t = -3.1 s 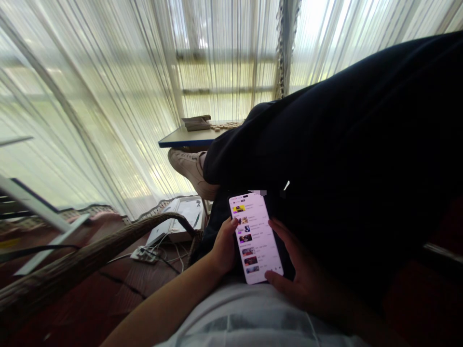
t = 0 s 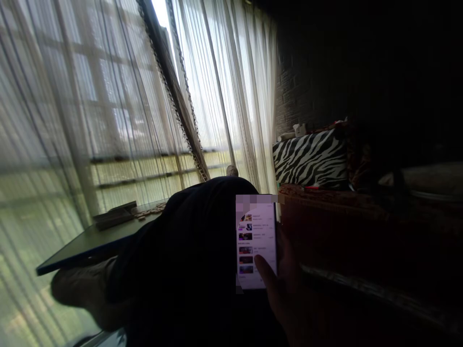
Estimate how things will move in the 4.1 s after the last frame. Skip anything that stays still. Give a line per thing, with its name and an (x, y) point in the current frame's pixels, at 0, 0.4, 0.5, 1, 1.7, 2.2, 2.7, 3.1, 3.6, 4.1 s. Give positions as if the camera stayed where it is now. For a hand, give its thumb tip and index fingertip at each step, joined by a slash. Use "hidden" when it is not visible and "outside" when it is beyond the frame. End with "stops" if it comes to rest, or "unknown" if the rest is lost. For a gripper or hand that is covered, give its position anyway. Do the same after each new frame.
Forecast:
smartphone: (256, 244) (269, 246) (274, 246) (275, 268) (263, 278) (264, 288) (243, 300) (251, 299) (244, 306) (249, 307)
right hand: (259, 253)/(275, 226) (271, 250)/(285, 229) (276, 250)/(289, 228) (281, 281)/(289, 243) (270, 319)/(281, 250) (268, 340)/(283, 264) outside/(272, 263) (261, 327)/(273, 264) outside/(270, 268) outside/(276, 270)

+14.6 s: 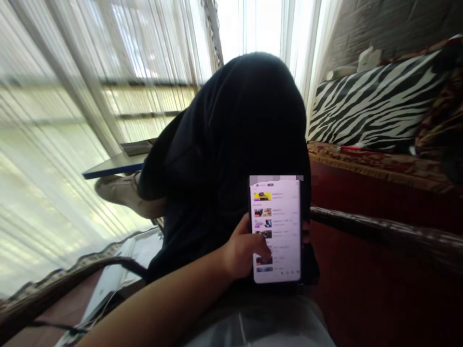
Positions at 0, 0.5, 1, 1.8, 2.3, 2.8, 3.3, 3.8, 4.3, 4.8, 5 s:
smartphone: (276, 231) (227, 221) (217, 221) (216, 223) (216, 224) (216, 224) (213, 220) (213, 221) (214, 220) (215, 224) (214, 224)
left hand: (266, 255)/(292, 214) (222, 243)/(248, 200) (209, 224)/(235, 204) (199, 213)/(223, 208) (200, 213)/(226, 209) (199, 213)/(224, 208) (200, 213)/(224, 209) (201, 212)/(226, 209) (203, 212)/(225, 211) (203, 215)/(226, 211) (203, 217)/(227, 211)

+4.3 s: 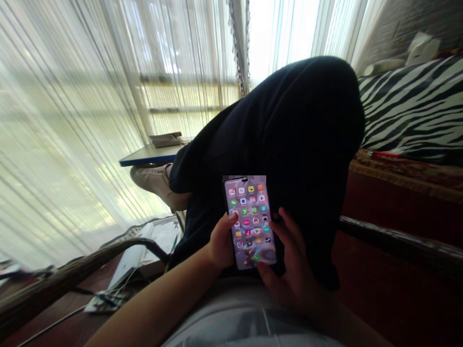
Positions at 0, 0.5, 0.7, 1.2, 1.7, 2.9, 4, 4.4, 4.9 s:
left hand: (241, 213)/(259, 213) (240, 216)/(259, 214) (241, 218)/(260, 214) (240, 220)/(261, 218) (243, 221)/(264, 219) (238, 216)/(261, 216) (227, 209)/(264, 217) (229, 211)/(261, 215) (230, 212)/(262, 213)
right hand: (262, 260)/(270, 224) (266, 249)/(270, 221) (274, 248)/(273, 228) (260, 250)/(272, 222) (270, 249)/(275, 224) (262, 248)/(269, 221) (270, 252)/(268, 234) (264, 252)/(270, 231) (261, 261)/(257, 242)

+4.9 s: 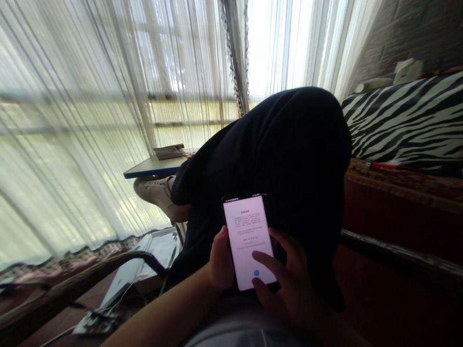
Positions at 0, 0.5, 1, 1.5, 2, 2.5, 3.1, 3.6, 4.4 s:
right hand: (260, 276)/(255, 255) (255, 277)/(249, 257) (265, 273)/(257, 257) (250, 268)/(248, 233) (259, 275)/(259, 239) (255, 277)/(254, 245) (253, 275)/(248, 242) (257, 276)/(247, 255) (261, 280)/(245, 265)

